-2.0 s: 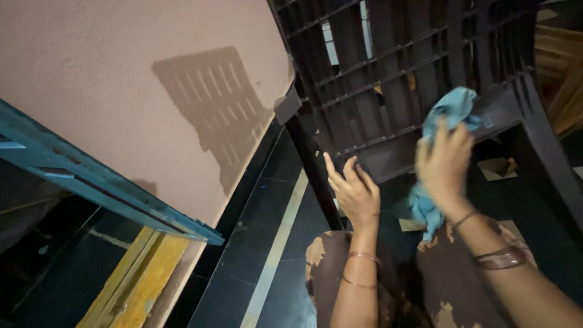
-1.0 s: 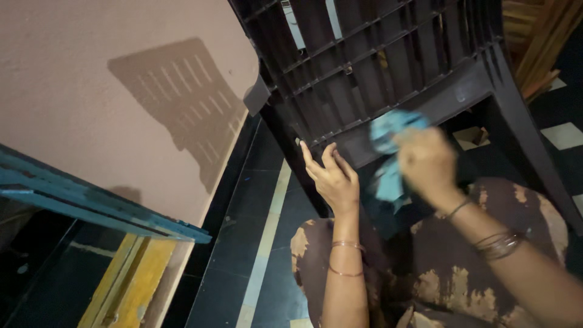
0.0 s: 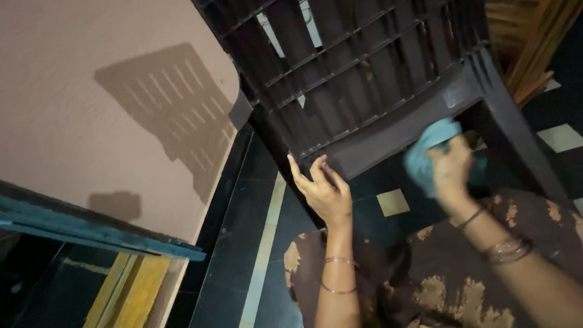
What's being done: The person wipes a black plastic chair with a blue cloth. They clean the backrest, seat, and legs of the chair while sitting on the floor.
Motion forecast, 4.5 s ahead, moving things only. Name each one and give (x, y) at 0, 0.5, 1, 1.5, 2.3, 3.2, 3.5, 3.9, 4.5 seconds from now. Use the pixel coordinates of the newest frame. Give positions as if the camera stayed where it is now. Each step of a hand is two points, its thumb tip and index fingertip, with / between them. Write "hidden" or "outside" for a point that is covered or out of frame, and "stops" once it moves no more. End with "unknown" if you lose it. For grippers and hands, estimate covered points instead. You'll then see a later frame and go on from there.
blue cloth: (433, 153) (430, 153) (419, 132) (351, 151) (368, 145) (388, 154) (359, 97) (311, 45) (324, 90)
black plastic chair: (364, 82) (363, 85) (364, 82) (362, 81) (360, 78) (371, 55) (385, 55) (384, 52) (381, 36)
left hand: (325, 165)/(321, 158) (323, 166)/(320, 159) (327, 169)/(324, 160) (326, 168)/(321, 159) (324, 169)/(315, 162) (353, 151)/(320, 135) (360, 153)/(326, 133) (357, 149)/(327, 133) (359, 152)/(337, 144)
right hand: (432, 149)/(433, 141) (431, 141)/(436, 133) (422, 117)/(444, 91) (346, 172)/(352, 140) (367, 168)/(370, 146) (389, 159)/(388, 149) (343, 72)/(351, 82) outside (300, 26)/(293, 0)

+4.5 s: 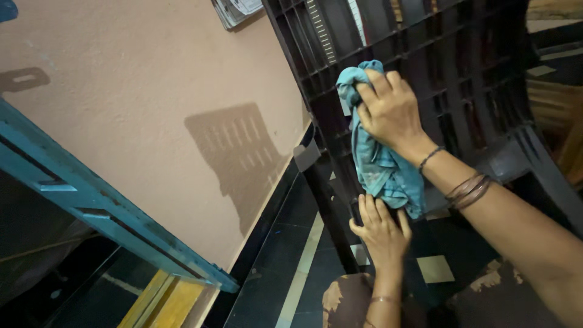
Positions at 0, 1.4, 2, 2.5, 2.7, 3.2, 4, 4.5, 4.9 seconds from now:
blue cloth: (375, 150) (380, 151) (377, 157) (365, 106) (369, 132) (386, 193) (406, 185) (436, 163) (434, 194)
black plastic chair: (424, 114) (430, 123) (426, 128) (421, 126) (416, 129) (413, 118) (421, 118) (421, 127) (411, 130)
left hand: (400, 209)/(379, 199) (336, 110)/(313, 86) (341, 129)/(323, 104) (329, 152)/(319, 118) (334, 145)/(315, 121) (324, 158)/(312, 128) (330, 119)/(285, 106) (341, 142)/(321, 118) (348, 193)/(323, 178)
right hand: (361, 102)/(359, 85) (351, 93)/(355, 75) (350, 95)/(358, 80) (335, 26)/(341, 10) (352, 56)/(353, 49) (388, 193)/(383, 185) (409, 179)/(412, 178) (396, 162)/(395, 153) (412, 204)/(406, 193)

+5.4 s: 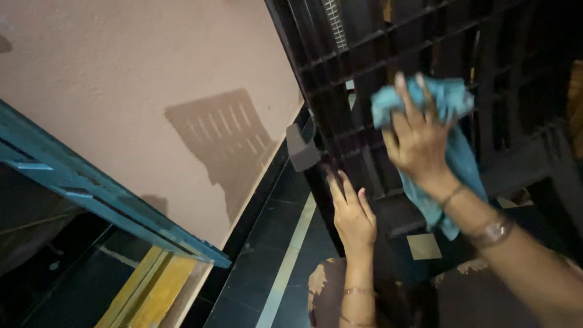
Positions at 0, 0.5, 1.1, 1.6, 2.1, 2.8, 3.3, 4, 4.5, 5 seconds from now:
blue cloth: (437, 137) (426, 155) (415, 175) (431, 194) (473, 131) (473, 169) (472, 169) (464, 81) (472, 181) (512, 69)
black plastic chair: (428, 109) (424, 104) (423, 112) (430, 115) (425, 109) (429, 104) (437, 101) (424, 97) (438, 100) (432, 99)
left hand: (361, 188)/(340, 169) (357, 194)/(341, 172) (356, 197)/(341, 176) (417, 205)/(394, 178) (426, 206)/(392, 175) (433, 189)/(390, 159) (424, 75)/(385, 42) (413, 79)/(375, 54) (414, 77)/(377, 53) (412, 81)/(376, 58)

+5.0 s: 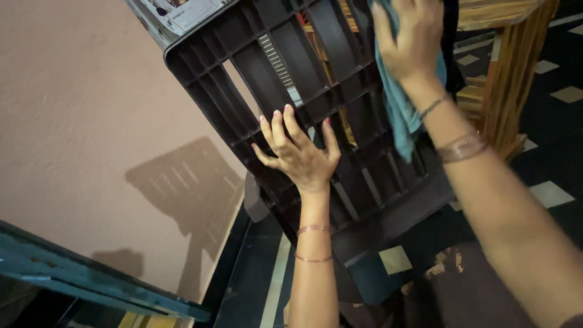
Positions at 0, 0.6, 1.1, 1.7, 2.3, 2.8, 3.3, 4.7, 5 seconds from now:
blue cloth: (401, 96) (425, 169) (434, 60) (447, 97) (444, 103) (441, 108) (463, 157) (456, 139) (454, 138)
right hand: (384, 20)/(390, 8) (429, 149)/(444, 154) outside (456, 45)/(454, 44) unknown

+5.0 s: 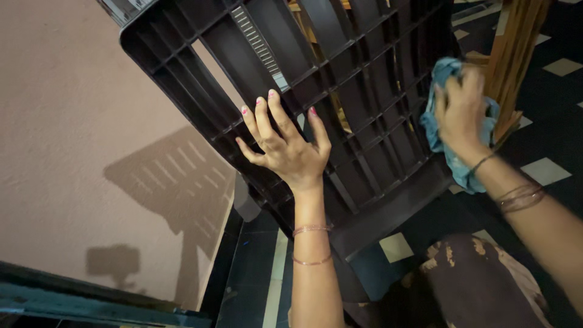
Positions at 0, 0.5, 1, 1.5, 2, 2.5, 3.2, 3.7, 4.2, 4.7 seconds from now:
blue cloth: (446, 123) (465, 158) (467, 172) (467, 166) (457, 193) (454, 184) (476, 191) (499, 231) (479, 183) (505, 234)
black plastic chair: (332, 118) (328, 120) (333, 123) (337, 122) (334, 128) (330, 128) (341, 126) (350, 138) (354, 136) (338, 133)
left hand: (307, 108)/(269, 94) (306, 108)/(267, 94) (306, 106)/(267, 93) (306, 107)/(267, 93) (301, 106)/(262, 93) (303, 107)/(263, 94) (294, 106)/(254, 95) (289, 110)/(244, 106) (431, 156)/(418, 120) (415, 187)/(436, 160)
right hand: (439, 92)/(448, 94) (461, 112)/(461, 105) (472, 140)/(462, 137) (476, 161)/(467, 154) (395, 217)/(390, 216) (466, 172)/(463, 170) (469, 196)/(474, 190) (519, 234)/(543, 221) (477, 195)/(480, 180) (528, 237)/(535, 224)

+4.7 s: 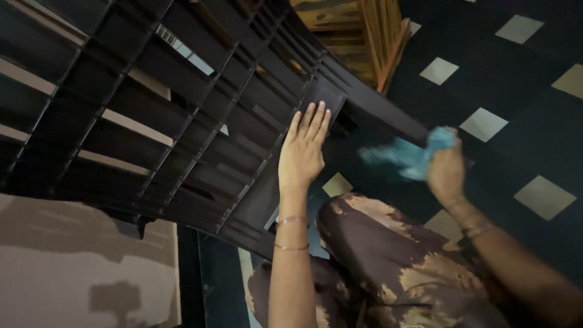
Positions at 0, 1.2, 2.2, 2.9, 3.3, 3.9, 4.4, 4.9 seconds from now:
blue cloth: (414, 155) (458, 153) (250, 210) (249, 217) (324, 82) (254, 213) (279, 246) (237, 233)
black plastic chair: (210, 114) (200, 116) (233, 120) (236, 117) (231, 129) (227, 133) (240, 118) (239, 113)
left hand: (316, 144)/(327, 109) (324, 144)/(335, 110) (227, 229)/(205, 224) (228, 225)/(223, 216) (232, 233)/(221, 228) (227, 239)/(220, 229) (226, 223)/(227, 206) (230, 225)/(231, 208)
right hand: (433, 152)/(436, 137) (453, 153)/(466, 136) (274, 208)/(262, 199) (272, 212)/(258, 210) (341, 100)/(332, 92) (265, 234)/(256, 233) (299, 255)/(282, 258) (257, 236)/(244, 236)

